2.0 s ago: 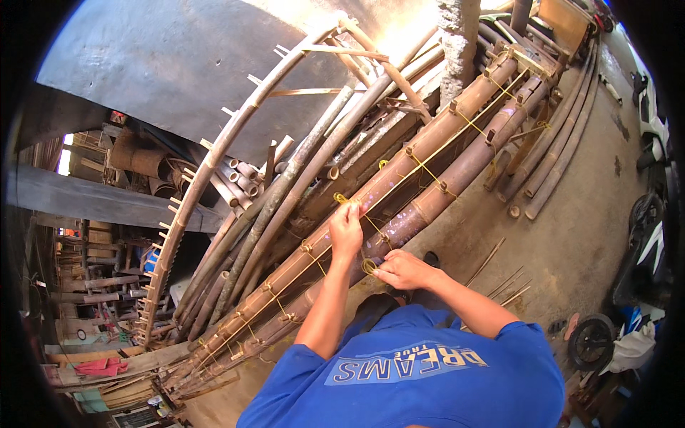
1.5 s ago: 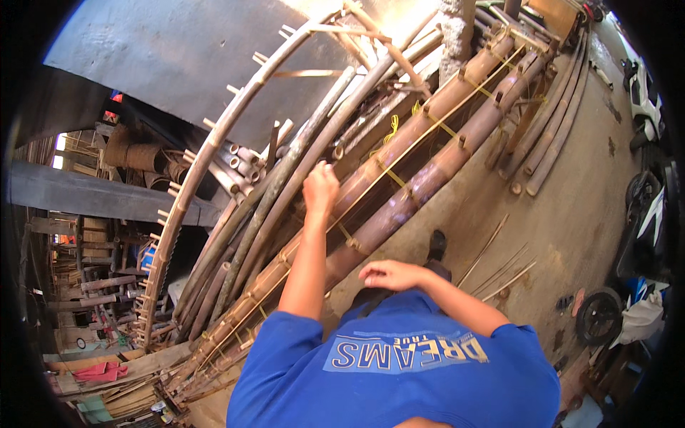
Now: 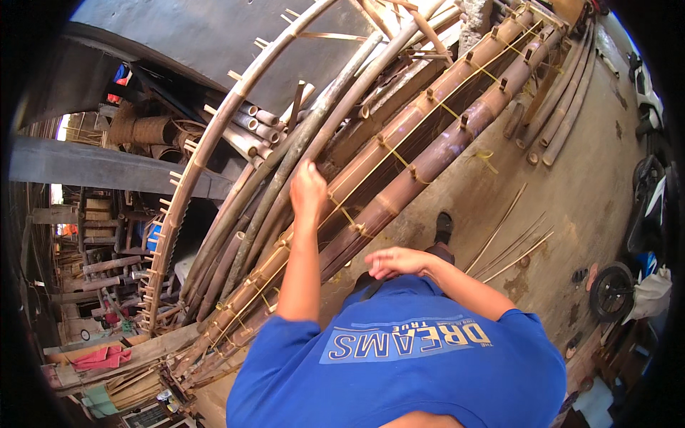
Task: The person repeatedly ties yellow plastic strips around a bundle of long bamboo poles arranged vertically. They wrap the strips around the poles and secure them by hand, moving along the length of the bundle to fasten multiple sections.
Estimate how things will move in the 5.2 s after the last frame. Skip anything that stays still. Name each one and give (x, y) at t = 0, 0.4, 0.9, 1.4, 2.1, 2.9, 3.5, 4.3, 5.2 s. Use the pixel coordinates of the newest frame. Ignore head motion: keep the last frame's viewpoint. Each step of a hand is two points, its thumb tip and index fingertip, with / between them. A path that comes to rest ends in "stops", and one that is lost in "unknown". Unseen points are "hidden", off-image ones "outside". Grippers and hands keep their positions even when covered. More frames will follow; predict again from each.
yellow plastic string: (342, 212) (313, 245) (345, 223) (343, 212) (343, 212) (343, 212) (343, 212) hidden hidden
yellow plastic string: (309, 251) (309, 251) (309, 251) (309, 251) (285, 242) (300, 258) stops
yellow plastic string: hidden hidden hidden hidden (264, 304) (264, 304) (250, 279) (264, 297) (264, 297)
left hand: (323, 165)/(318, 161) (338, 205)/(335, 197) (320, 193)/(327, 193) (297, 189)/(295, 187) (293, 249)/(298, 246) (240, 243)/(240, 240) (268, 282)/(271, 276) (247, 251)/(251, 246) (243, 310)/(247, 305)
right hand: (380, 251)/(370, 252) (289, 211)/(300, 208) (358, 263)/(369, 268) (343, 290)/(340, 281) (260, 266)/(274, 270) (304, 323)/(300, 314) (237, 279)/(247, 269) (286, 334)/(290, 330) (213, 332)/(226, 336)

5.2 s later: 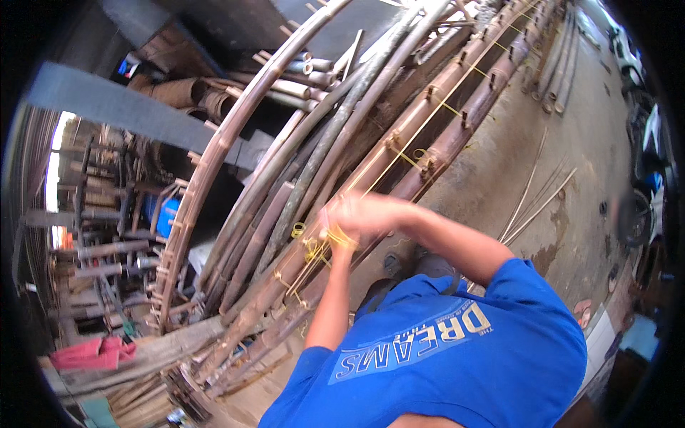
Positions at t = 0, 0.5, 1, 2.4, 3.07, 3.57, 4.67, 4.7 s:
yellow plastic string: (334, 235) (358, 213) (357, 215) (360, 212) (360, 212) (360, 212) hidden hidden
yellow plastic string: hidden hidden hidden (282, 262) (323, 265) (324, 252) stops
yellow plastic string: hidden hidden hidden hidden hidden (297, 286) (309, 319) (312, 317)
left hand: (350, 211)/(350, 210) (314, 164)/(314, 169) (296, 153)/(292, 151) (317, 251)/(314, 242) (285, 224)/(297, 224) (180, 216)/(183, 212) (297, 293)/(301, 289) (297, 292)/(301, 289)
right hand: (328, 220)/(340, 236) (365, 265)/(372, 262) (364, 260)/(368, 259) (278, 264)/(290, 254) (340, 328)/(359, 326) (356, 297)/(371, 300) (276, 326)/(287, 326) (288, 331)/(296, 330)

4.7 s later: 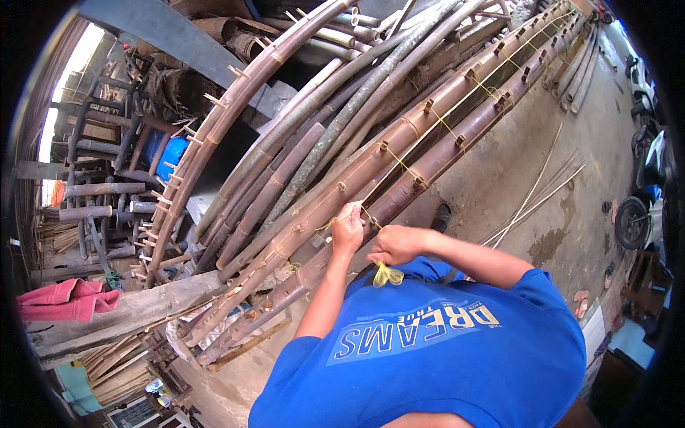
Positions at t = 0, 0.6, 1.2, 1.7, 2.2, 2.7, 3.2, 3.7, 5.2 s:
long thin bamboo strip: (524, 214) (524, 214) (524, 214) (530, 215) (623, 161) (593, 55) (516, 36) (561, 17) (553, 24)
yellow plastic string: (375, 235) (356, 203) hidden hidden hidden hidden hidden hidden hidden
left hand: (357, 205)/(359, 204) (348, 138)/(339, 130) (521, 231)/(516, 223) (524, 233)/(522, 227) (547, 176)/(542, 170) (571, 91)/(565, 94) (497, 66)/(490, 69) (573, 26)/(567, 20) (569, 15)/(567, 15)
right hand: (355, 244)/(361, 246) (410, 229)/(408, 219) (513, 213)/(510, 214) (524, 219)/(523, 221) (620, 161)/(616, 158) (594, 54)/(590, 52) (556, 63)/(549, 67) (596, 80)/(593, 81) outside

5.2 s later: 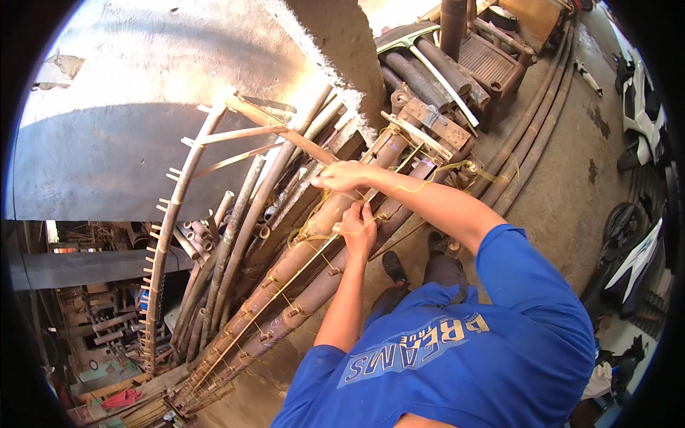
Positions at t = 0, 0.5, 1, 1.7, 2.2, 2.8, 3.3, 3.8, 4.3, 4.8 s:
yellow plastic string: (348, 198) (369, 207) (358, 200) (367, 199) stops
yellow plastic string: (423, 158) (423, 158) (423, 158) (404, 143) (415, 177) (423, 139) stops
yellow plastic string: (281, 291) (281, 291) (281, 291) (281, 291) (281, 291) (281, 291) (276, 289) (322, 268) (323, 252) (323, 252)
yellow plastic string: hidden hidden hidden hidden hidden hidden hidden (285, 297) (285, 297) (261, 302)
left hand: (366, 206)/(365, 203) (326, 158)/(332, 161) (188, 153)/(182, 161) (413, 154)/(410, 155) (376, 111)/(383, 112) (284, 194)/(280, 189) (320, 251)/(319, 246) (302, 241)/(311, 240) (264, 245)/(267, 240) (286, 281)/(290, 274)
right hand: (316, 182)/(329, 181) (390, 261)/(402, 261) (441, 216)/(435, 218) (371, 131)/(383, 126) (449, 196)/(461, 204) (434, 266)/(420, 268) (280, 250)/(290, 240) (339, 302)/(353, 301) (316, 331)/(312, 325) (258, 271)/(276, 263)

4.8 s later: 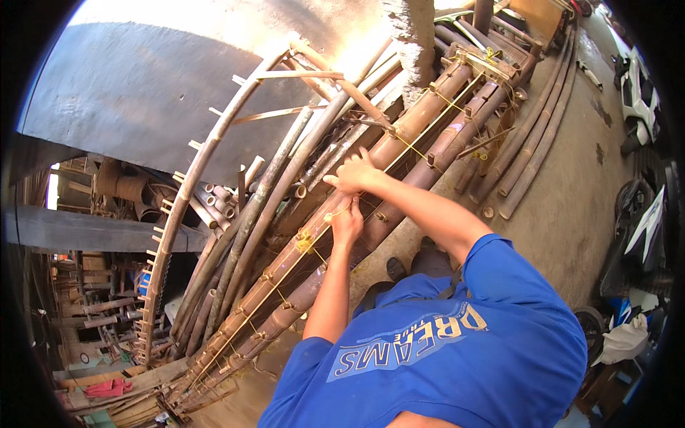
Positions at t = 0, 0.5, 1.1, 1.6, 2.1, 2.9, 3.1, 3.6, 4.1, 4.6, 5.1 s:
yellow plastic string: hidden hidden (315, 262) (266, 231) (297, 271) (234, 325) (259, 306) (240, 336) (271, 303) (265, 308) (265, 308)
yellow plastic string: hidden hidden hidden hidden hidden hidden hidden hidden hidden (299, 283) (252, 289)
yellow plastic string: (326, 219) (364, 208) (357, 205) stops
left hand: (357, 197)/(357, 194) (321, 164)/(329, 164) (313, 251)/(312, 252) (320, 240)/(323, 240) (276, 209)/(280, 206) (279, 281)/(277, 272) (278, 282)/(283, 276) (273, 290)/(278, 285) (255, 249)/(259, 247) (263, 316)/(256, 305) (248, 321)/(253, 314)
right hand: (328, 179)/(347, 176) (375, 258)/(389, 262) (353, 252)/(346, 259) (285, 211)/(292, 226) (336, 296)/(349, 298) (238, 311)/(241, 306) (251, 272)/(264, 275) (240, 327)/(254, 326) (314, 333)/(321, 327) (272, 332)/(265, 334) (212, 335)/(230, 337)

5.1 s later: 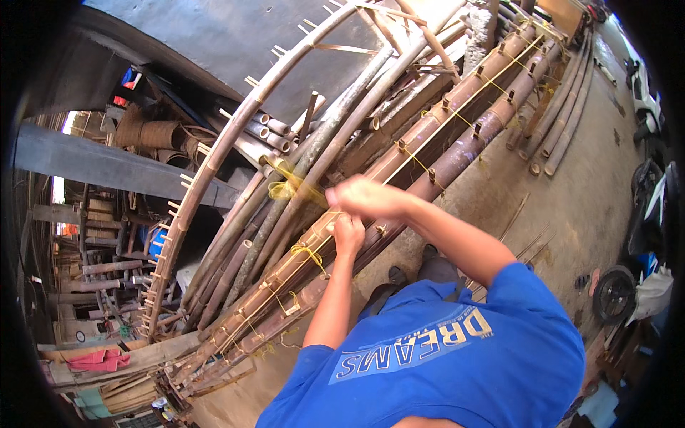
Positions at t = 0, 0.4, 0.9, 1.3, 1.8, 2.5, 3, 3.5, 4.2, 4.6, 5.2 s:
yellow plastic string: (321, 209) (369, 215) (435, 155) (435, 155) (435, 155) (435, 155) (435, 155) (435, 155) hidden hidden hidden
yellow plastic string: hidden hidden (333, 255) (298, 257) (322, 256) (318, 254) (318, 254) (318, 254) (318, 254) (318, 254) hidden
yellow plastic string: hidden hidden hidden hidden hidden (291, 292) (249, 291) (279, 291) stops
yellow plastic string: hidden hidden hidden hidden hidden (256, 317) hidden hidden (226, 319) (238, 324) (249, 289)
left hand: (356, 211)/(360, 207) (339, 148)/(346, 149) (315, 240)/(313, 235) (324, 239)/(328, 233) (299, 216)/(309, 215) (288, 285)/(283, 278) (282, 278)/(284, 272) (256, 241)/(259, 237) (262, 299)/(261, 296) (253, 300)/(258, 297) (242, 248)/(246, 248)
right hand: (332, 200)/(352, 211) (386, 266)/(397, 267) (363, 265)/(353, 266) (296, 221)/(313, 211) (328, 305)/(346, 306) (310, 298)/(303, 301) (241, 271)/(255, 276) (293, 332)/(307, 333) (217, 324)/(221, 328) (229, 327)/(243, 328) (255, 334)/(263, 333)

